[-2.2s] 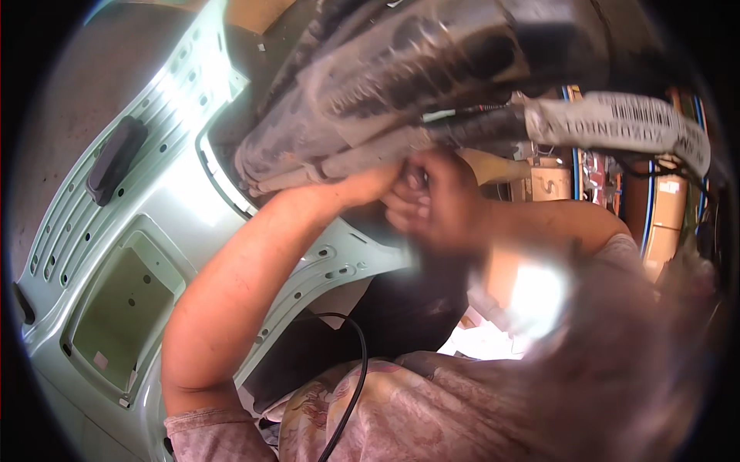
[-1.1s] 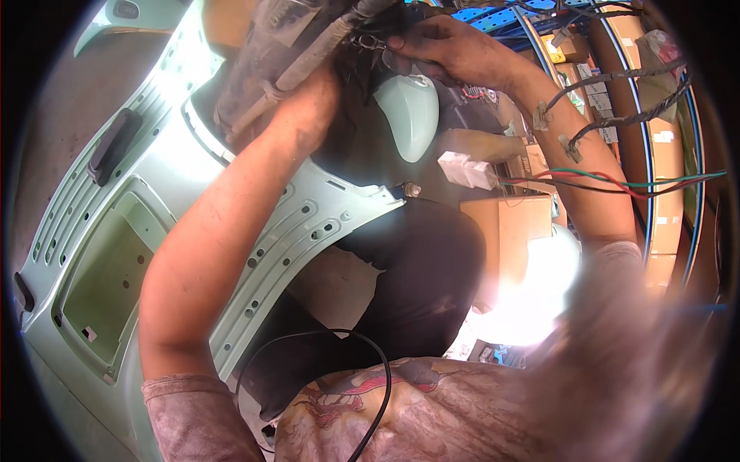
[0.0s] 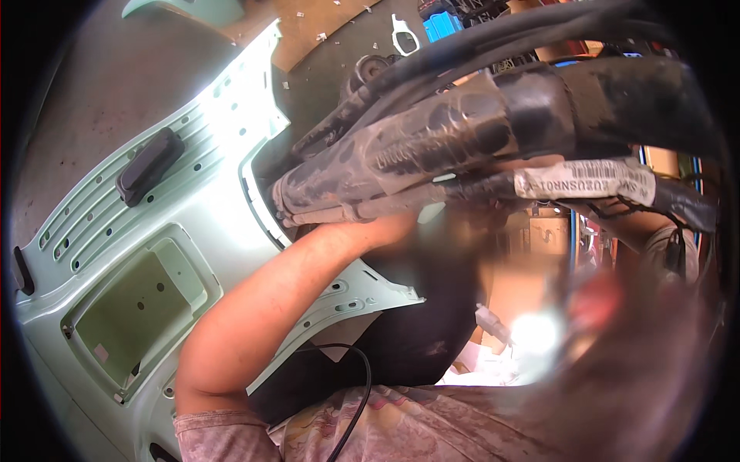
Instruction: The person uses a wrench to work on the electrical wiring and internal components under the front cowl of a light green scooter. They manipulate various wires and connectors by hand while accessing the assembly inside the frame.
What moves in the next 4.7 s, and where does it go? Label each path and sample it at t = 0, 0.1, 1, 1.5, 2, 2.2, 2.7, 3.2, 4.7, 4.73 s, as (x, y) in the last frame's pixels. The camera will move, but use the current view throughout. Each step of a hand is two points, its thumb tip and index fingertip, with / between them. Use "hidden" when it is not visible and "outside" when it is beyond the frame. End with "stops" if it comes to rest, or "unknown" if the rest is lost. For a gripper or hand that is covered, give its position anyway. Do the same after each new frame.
silver combination wrench: hidden hidden (435, 195) (452, 171) (446, 159) (451, 168) hidden hidden (408, 201) (409, 202)
left hand: (415, 183)/(416, 160) (402, 182)/(403, 160) (408, 135)/(417, 134) (412, 126)/(425, 149) (417, 133)/(425, 146) (413, 142)/(417, 129) (409, 164)/(411, 140) (415, 160)/(414, 144) (412, 142)/(419, 153) (414, 142)/(418, 148)
right hand: (453, 216)/(479, 232) (435, 219)/(462, 232) (442, 165)/(423, 202) (440, 157)/(444, 186) (428, 154)/(446, 176) (431, 156)/(456, 190) (421, 187)/(463, 196) (405, 195)/(428, 217) (385, 180)/(397, 194) (387, 182)/(397, 194)

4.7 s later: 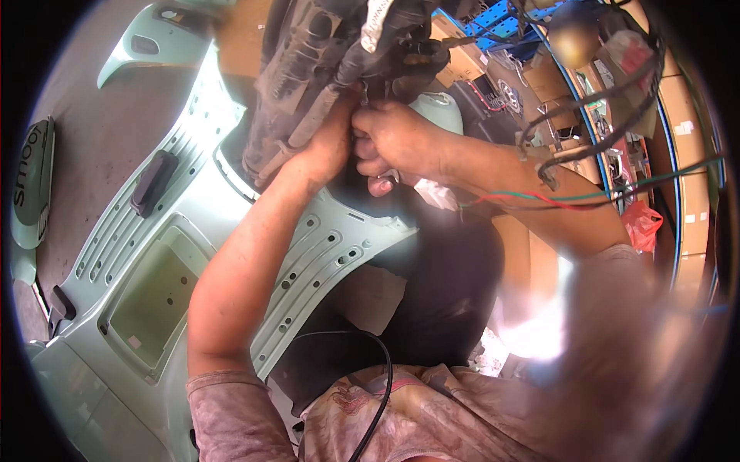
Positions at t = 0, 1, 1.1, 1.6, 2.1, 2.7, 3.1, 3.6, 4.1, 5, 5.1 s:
silver combination wrench: (376, 135) (371, 127) (365, 137) (368, 126) (402, 106) (357, 131) (383, 107) (398, 102) (411, 119) (405, 100) (411, 98)
left hand: (360, 80)/(377, 88) (347, 74)/(370, 86) (352, 75)/(375, 100) (348, 81)/(366, 90) (344, 78)/(364, 92) (345, 78)/(374, 99) (356, 84)/(362, 76) (355, 84)/(354, 66) (352, 92)/(354, 78) (358, 78)/(380, 90) (358, 79)/(380, 87)
right hand: (349, 123)/(359, 131) (365, 109)/(362, 131) (359, 109)/(356, 126) (346, 109)/(361, 130) (386, 91)/(392, 119) (358, 108)/(354, 123) (364, 116)/(392, 129) (388, 92)/(412, 116) (382, 94)/(404, 121) (397, 91)/(410, 121) (393, 87)/(413, 117)

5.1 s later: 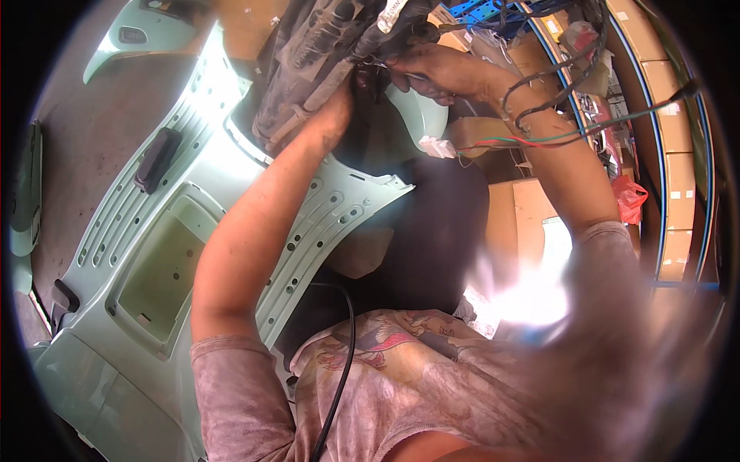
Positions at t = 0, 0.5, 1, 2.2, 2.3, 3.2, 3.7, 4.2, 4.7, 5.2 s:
silver combination wrench: (405, 73) hidden hidden (398, 66) (399, 68) (379, 103) (403, 67) (386, 86) (369, 106) (400, 71)
left hand: (356, 57)/(375, 64) (365, 62)/(368, 50) (389, 95)/(384, 74) (362, 58)/(372, 52) (361, 59)/(371, 50) (351, 59)/(357, 57) (360, 52)/(370, 48) (368, 74)/(369, 59) (355, 69)/(363, 79) (352, 52)/(358, 46)
right hand: (389, 64)/(407, 90) (382, 59)/(422, 75) (394, 88)/(432, 93) (388, 58)/(409, 75) (384, 65)/(410, 81) (377, 74)/(368, 93) (384, 62)/(399, 84) (386, 85)/(418, 91) (358, 81)/(357, 106) (384, 61)/(395, 82)

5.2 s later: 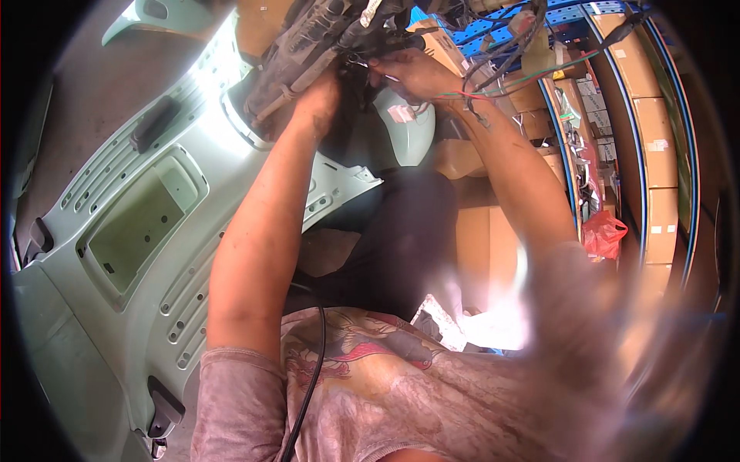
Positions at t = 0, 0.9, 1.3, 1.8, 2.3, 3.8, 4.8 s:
silver combination wrench: (384, 74) hidden hidden (381, 113) (399, 177) (349, 110) hidden
left hand: (344, 53)/(352, 50) (350, 81)/(357, 66) (354, 73)/(359, 61) (328, 59)/(344, 66) (303, 77)/(306, 72) (290, 97)/(292, 77) (302, 97)/(305, 87)
right hand: (370, 64)/(378, 85) (374, 80)/(392, 94) (368, 75)/(374, 100) (384, 86)/(376, 104) (407, 163)/(392, 176) (353, 114)/(345, 115) (338, 81)/(357, 90)

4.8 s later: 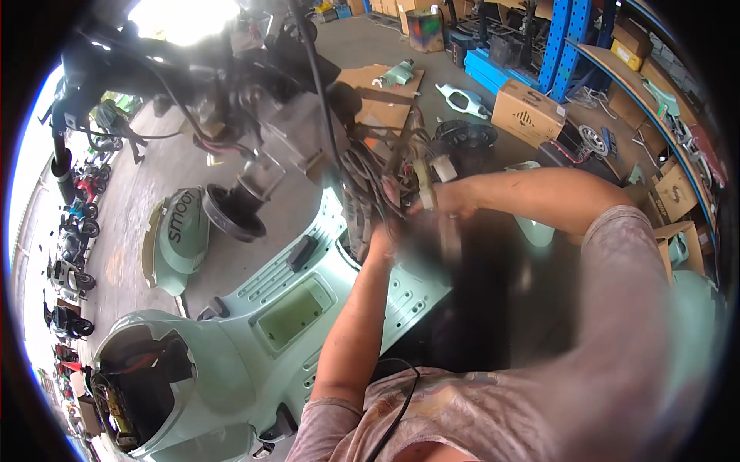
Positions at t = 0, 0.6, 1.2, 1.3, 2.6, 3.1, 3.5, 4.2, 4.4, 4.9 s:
silver combination wrench: hidden hidden (408, 205) (408, 203) (412, 202) hidden hidden (432, 218) (434, 207) (431, 203)
left hand: (399, 224)/(401, 215) (386, 221)/(385, 210) (382, 214)/(385, 208) (381, 210)/(385, 206) (405, 201)/(411, 191) (415, 212)/(418, 194) (413, 216)/(418, 208) (394, 197)/(410, 196) (396, 196)/(412, 196) (411, 200)/(412, 183)
right hand: (405, 215)/(420, 218) (391, 223)/(389, 226) (408, 218)/(420, 220) (408, 213)/(423, 213) (414, 201)/(418, 206) (423, 214)/(445, 208) (428, 217)/(449, 214) (418, 203)/(423, 221) (418, 198)/(431, 216) (414, 198)/(438, 209)

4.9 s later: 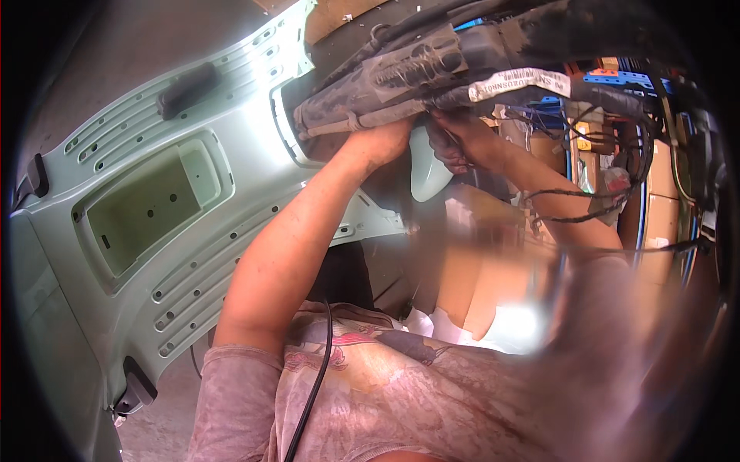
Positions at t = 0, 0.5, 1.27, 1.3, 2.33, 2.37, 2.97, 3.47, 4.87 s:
silver combination wrench: (451, 134) (449, 140) (446, 149) (444, 146) hidden hidden (457, 162) (417, 144) (382, 121)
left hand: (419, 108)/(427, 91) (419, 128)/(423, 118) (408, 99)/(420, 110) (410, 99)/(421, 110) (420, 121)/(423, 115) (420, 121)/(423, 115) (404, 103)/(414, 107) (387, 96)/(393, 106) (347, 106)/(349, 78)
right hand: (436, 113)/(452, 145) (431, 141)/(450, 161) (446, 120)/(430, 145) (445, 120)/(430, 145) (426, 139)/(450, 160) (424, 141)/(447, 162) (461, 142)/(440, 150) (429, 127)/(410, 119) (387, 131)/(368, 131)

